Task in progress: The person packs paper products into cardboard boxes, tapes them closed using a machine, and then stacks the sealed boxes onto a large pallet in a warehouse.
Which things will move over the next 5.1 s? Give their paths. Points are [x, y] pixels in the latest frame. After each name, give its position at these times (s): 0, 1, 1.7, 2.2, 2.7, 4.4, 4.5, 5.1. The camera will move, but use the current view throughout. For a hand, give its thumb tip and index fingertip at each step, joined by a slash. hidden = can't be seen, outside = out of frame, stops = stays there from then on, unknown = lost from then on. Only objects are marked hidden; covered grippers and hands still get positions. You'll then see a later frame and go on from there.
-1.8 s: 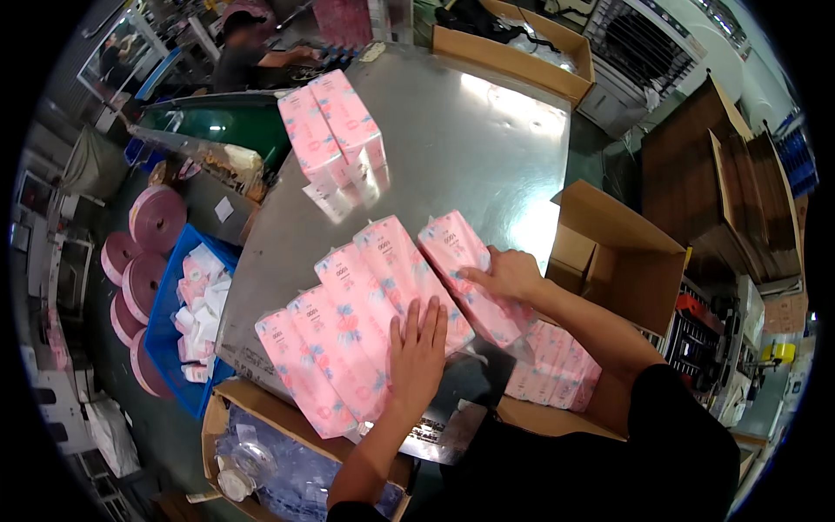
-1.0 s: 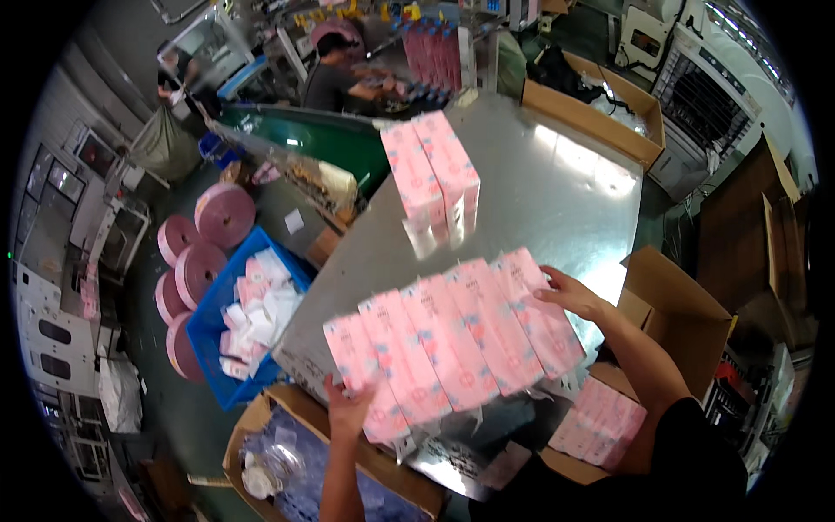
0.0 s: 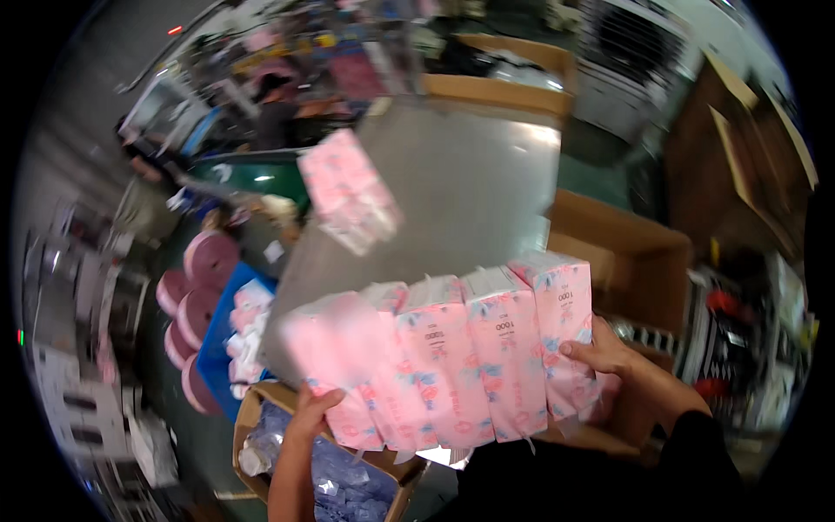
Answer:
row of pink tissue packs: [441, 363] [610, 370] [585, 377] [575, 367] [615, 390] hidden hidden hidden
cardboard box with red logos: [611, 411] [611, 411] [611, 411] [611, 411] [616, 394] [630, 387] [635, 386] [695, 362]
left hand: [341, 394]/[332, 367] [532, 372]/[531, 339] [522, 343]/[527, 318] [536, 361]/[542, 335] [542, 373]/[534, 351] [564, 369]/[548, 355] [567, 362]/[552, 349] [600, 362]/[591, 352]
right hand: [561, 351]/[562, 314] [641, 410]/[669, 386] [569, 346]/[569, 326] [646, 392]/[678, 377] [668, 388]/[673, 380] [649, 401]/[654, 392] [645, 405]/[651, 394] [702, 349]/[702, 358]

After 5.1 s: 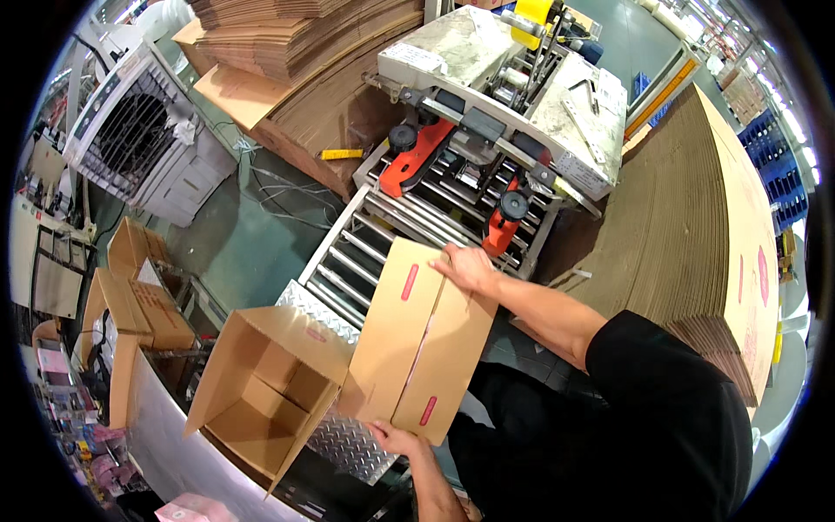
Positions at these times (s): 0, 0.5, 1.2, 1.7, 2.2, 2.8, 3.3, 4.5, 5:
cardboard box with red logos: [420, 339] [414, 250] [430, 219] [437, 212] hidden hidden hidden hidden hidden
left hand: [376, 421]/[366, 416] [348, 323]/[338, 323] [360, 286]/[346, 287] [381, 220]/[395, 220] [475, 362]/[468, 376] [591, 490]/[585, 482] outside [694, 449]/[690, 449] [724, 369]/[720, 370]
right hand: [433, 264]/[451, 256] [413, 228]/[409, 203] [430, 226]/[432, 199] [515, 405]/[518, 378] [523, 491]/[526, 490] outside outside [699, 479]/[698, 478] [703, 427]/[702, 428]

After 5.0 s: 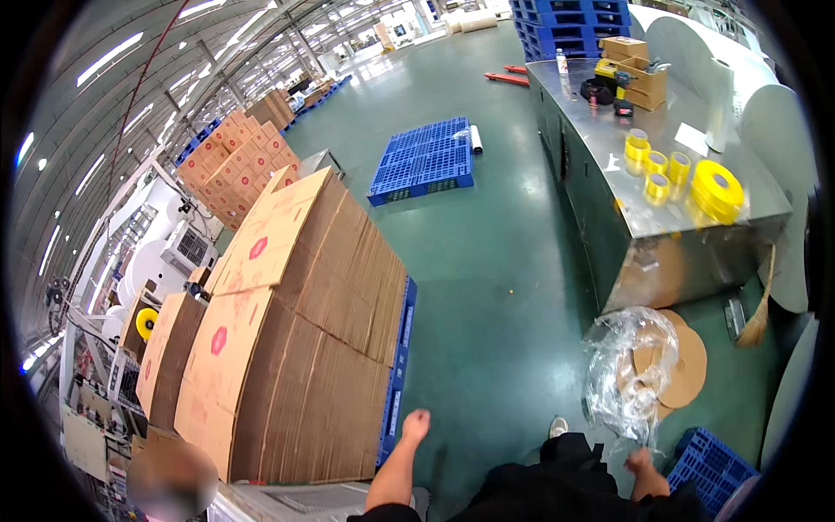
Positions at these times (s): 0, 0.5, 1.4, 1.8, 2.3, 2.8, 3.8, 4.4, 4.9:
left hand: [426, 418]/[428, 420] [437, 392]/[437, 396] [358, 170]/[358, 174] [328, 158]/[327, 161] [310, 179]/[310, 183] [305, 195]/[306, 197] [307, 173]/[308, 176] [279, 173]/[280, 176] [295, 173]/[298, 173]
right hand: [624, 458]/[627, 459] [521, 254]/[523, 256] [370, 166]/[371, 166] [371, 177]/[373, 178] [376, 175]/[378, 176] [349, 156]/[351, 157] [329, 136]/[330, 137] [297, 168]/[298, 169] [269, 196]/[270, 196]

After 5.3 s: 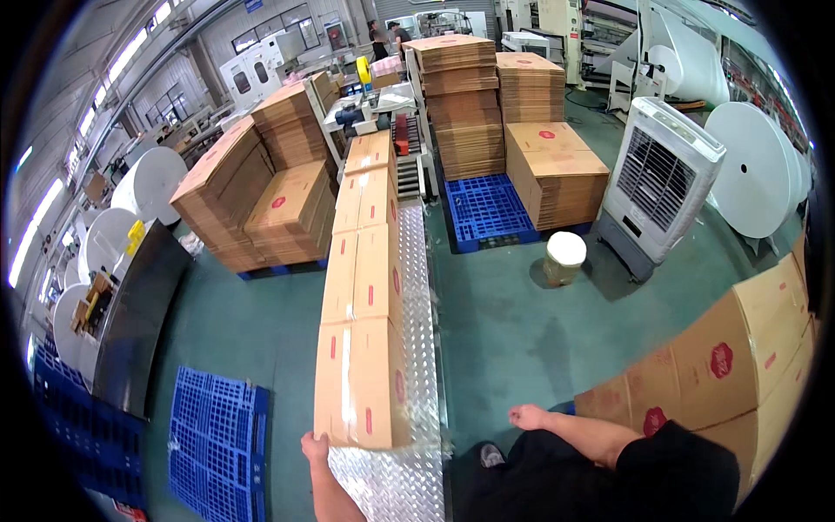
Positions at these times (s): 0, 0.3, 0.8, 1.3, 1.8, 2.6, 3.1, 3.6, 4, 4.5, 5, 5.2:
cardboard box with red logos: [359, 381] [362, 382] [388, 437] [363, 416] [353, 413] [355, 410] [353, 421] [346, 403] [364, 411] [456, 351] [741, 103] [748, 56]
cardboard box with red logos: [361, 274] [361, 274] [361, 274] [369, 343] [357, 355] [352, 352] [352, 352] [349, 352] [359, 350] [391, 319] [554, 395] hidden
cardboard box with red logos: [365, 201] [365, 201] [365, 201] [365, 201] [365, 201] [355, 235] [359, 292] [343, 292] [349, 284] [338, 264] [527, 232] [766, 192]
left hand: [326, 434]/[313, 433] [334, 420]/[312, 423] [430, 466]/[425, 485] [411, 440]/[398, 465] [444, 379]/[406, 390] [448, 381]/[406, 390] [447, 375]/[407, 387] [402, 491]/[408, 492] [410, 488]/[413, 491] [484, 343]/[499, 479] unknown
right hand: [512, 424]/[512, 420] [425, 345]/[428, 348] [335, 343]/[333, 335] [379, 307]/[370, 292] [375, 326]/[378, 321] [376, 264]/[371, 264] [349, 255]/[356, 247] [359, 245]/[369, 255] [368, 269]/[377, 281] [347, 342]/[364, 357] [441, 489]/[480, 493] outside

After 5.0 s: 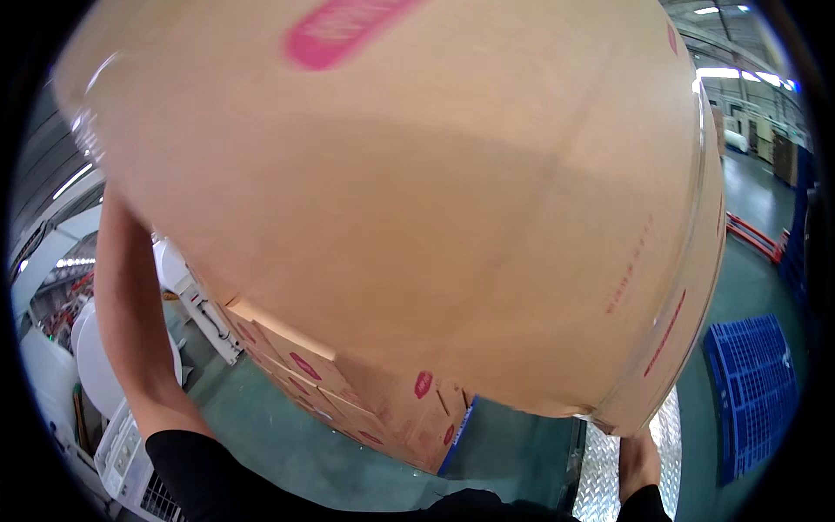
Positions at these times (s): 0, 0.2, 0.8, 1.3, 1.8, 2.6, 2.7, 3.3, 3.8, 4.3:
cardboard box with red logos: [339, 183] [162, 172] [235, 226] [284, 210] [260, 235] hidden hidden hidden [283, 240] [283, 240]
cardboard box with red logos: [659, 248] [409, 185] [309, 192] [329, 197] [315, 203] hidden hidden hidden [354, 194] [354, 194]
cardboard box with red logos: [675, 302] [588, 176] [371, 161] [372, 170] [357, 173] hidden hidden hidden [400, 167] [400, 167]
left hand: [167, 159]/[181, 146] [114, 243]/[125, 231] [187, 351]/[197, 342] [236, 291]/[246, 294] [202, 325]/[216, 321] [350, 515]/[360, 520] outside outside/[576, 519] outside unknown
right hand: [642, 345]/[613, 348] [587, 263]/[558, 269] [412, 144]/[396, 155] [397, 166]/[407, 164] [376, 168]/[388, 160] unknown

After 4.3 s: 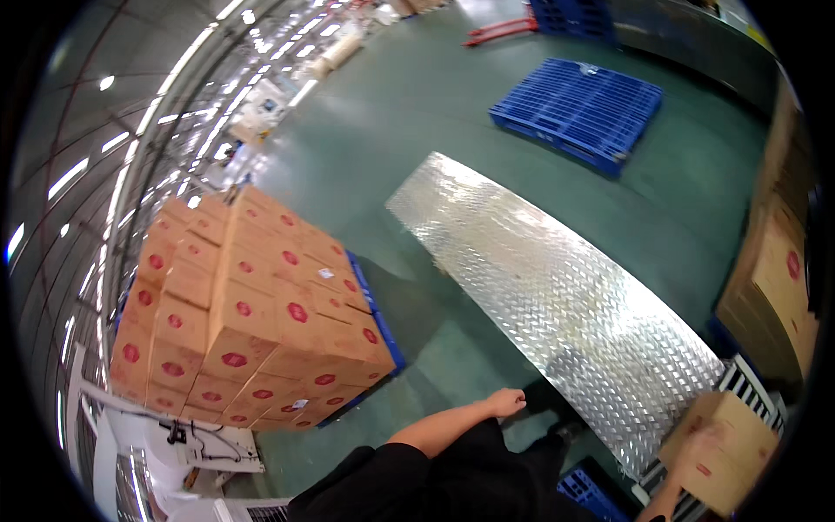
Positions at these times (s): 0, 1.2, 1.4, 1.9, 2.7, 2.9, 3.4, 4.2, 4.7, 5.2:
cardboard box with red logos: [720, 452] [312, 213] [230, 176] [210, 174] [204, 197] [208, 189] [208, 201] [209, 207] hidden hidden
left hand: [525, 401]/[523, 398] [274, 218]/[263, 207] [173, 217]/[164, 203] [177, 197]/[186, 202] [182, 242]/[178, 251] [217, 229]/[206, 238] [229, 232]/[217, 238] [228, 223]/[221, 225] [341, 143]/[351, 144] [365, 112]/[375, 112]
right hand: [703, 422]/[720, 420] [394, 222]/[383, 219] [297, 157]/[282, 157] [238, 164]/[235, 173] [216, 213]/[217, 206] [225, 205]/[224, 201] [226, 199]/[226, 205] [233, 210]/[229, 214] [335, 203]/[335, 205] [390, 169]/[393, 172]

